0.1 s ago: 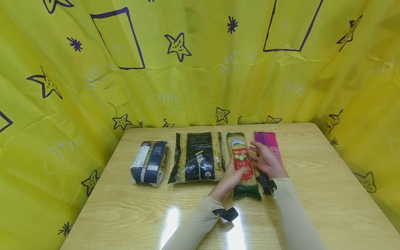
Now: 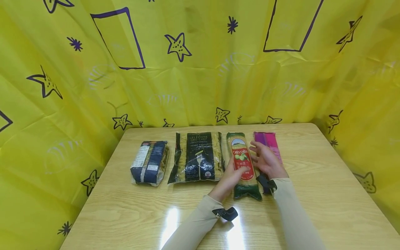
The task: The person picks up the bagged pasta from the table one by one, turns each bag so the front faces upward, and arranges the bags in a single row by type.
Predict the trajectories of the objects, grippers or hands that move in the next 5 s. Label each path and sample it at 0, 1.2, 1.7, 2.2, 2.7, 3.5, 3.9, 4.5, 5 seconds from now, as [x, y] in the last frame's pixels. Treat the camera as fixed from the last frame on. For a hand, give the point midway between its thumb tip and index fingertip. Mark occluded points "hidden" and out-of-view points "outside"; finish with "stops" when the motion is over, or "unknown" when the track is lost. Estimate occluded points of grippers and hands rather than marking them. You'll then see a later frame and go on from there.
left hand: [248, 159] [246, 157] [239, 150] [247, 147] [253, 146] [260, 152] [265, 157] [271, 160] [273, 161]
right hand: [255, 142] [257, 141] [261, 130] [277, 127] [287, 132] [291, 144] [291, 146] [289, 147] [287, 147]

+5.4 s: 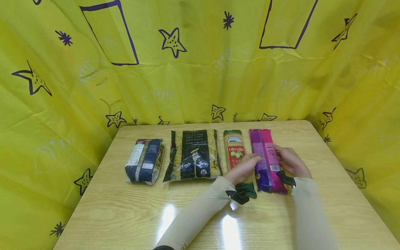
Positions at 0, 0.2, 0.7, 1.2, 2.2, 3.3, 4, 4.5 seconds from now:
pink and purple spaghetti pack: [266, 160] [266, 159] [266, 158] [270, 158] [268, 156] [261, 156] stops
right hand: [272, 147] [270, 147] [272, 143] [277, 141] [273, 136] [267, 137] stops

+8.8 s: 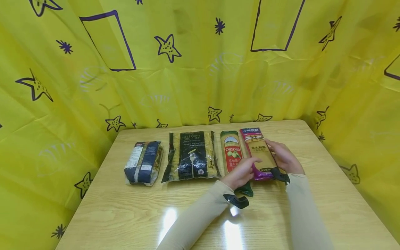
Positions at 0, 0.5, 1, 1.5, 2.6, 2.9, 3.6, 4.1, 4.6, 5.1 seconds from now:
left hand: [267, 160] [269, 162] [270, 162] [271, 163] [262, 161] [251, 153] [221, 143] [183, 132] [143, 131] [131, 134]
right hand: [266, 141] [268, 141] [267, 141] [267, 142] [275, 136] [272, 133] [255, 129] [240, 122] [203, 121] [183, 133]

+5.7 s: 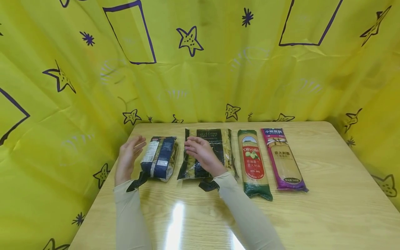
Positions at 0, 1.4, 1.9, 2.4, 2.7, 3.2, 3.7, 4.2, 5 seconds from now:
left hand: [142, 137] [148, 148] [150, 148] [151, 151] [149, 153] [150, 155] [153, 154] [158, 153] [158, 153]
right hand: [191, 140] [178, 154] [179, 156] [178, 156] [177, 155] [178, 154] [177, 151] [177, 149] [172, 149]

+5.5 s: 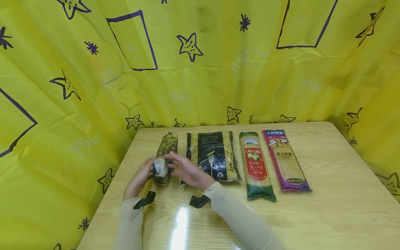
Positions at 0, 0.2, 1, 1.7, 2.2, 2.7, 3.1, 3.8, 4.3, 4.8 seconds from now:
small blue-label pasta bag: [165, 158] [164, 158] [162, 158] [159, 159] [156, 159] [153, 159] [150, 162] [150, 164] [155, 162] [160, 159]
left hand: [158, 158] [157, 154] [158, 153] [152, 155] [147, 156] [143, 156] [139, 161] [140, 165] [145, 164] [151, 159]
right hand: [170, 154] [169, 156] [167, 160] [172, 163] [171, 166] [171, 167] [171, 166] [169, 167] [168, 165] [171, 161]

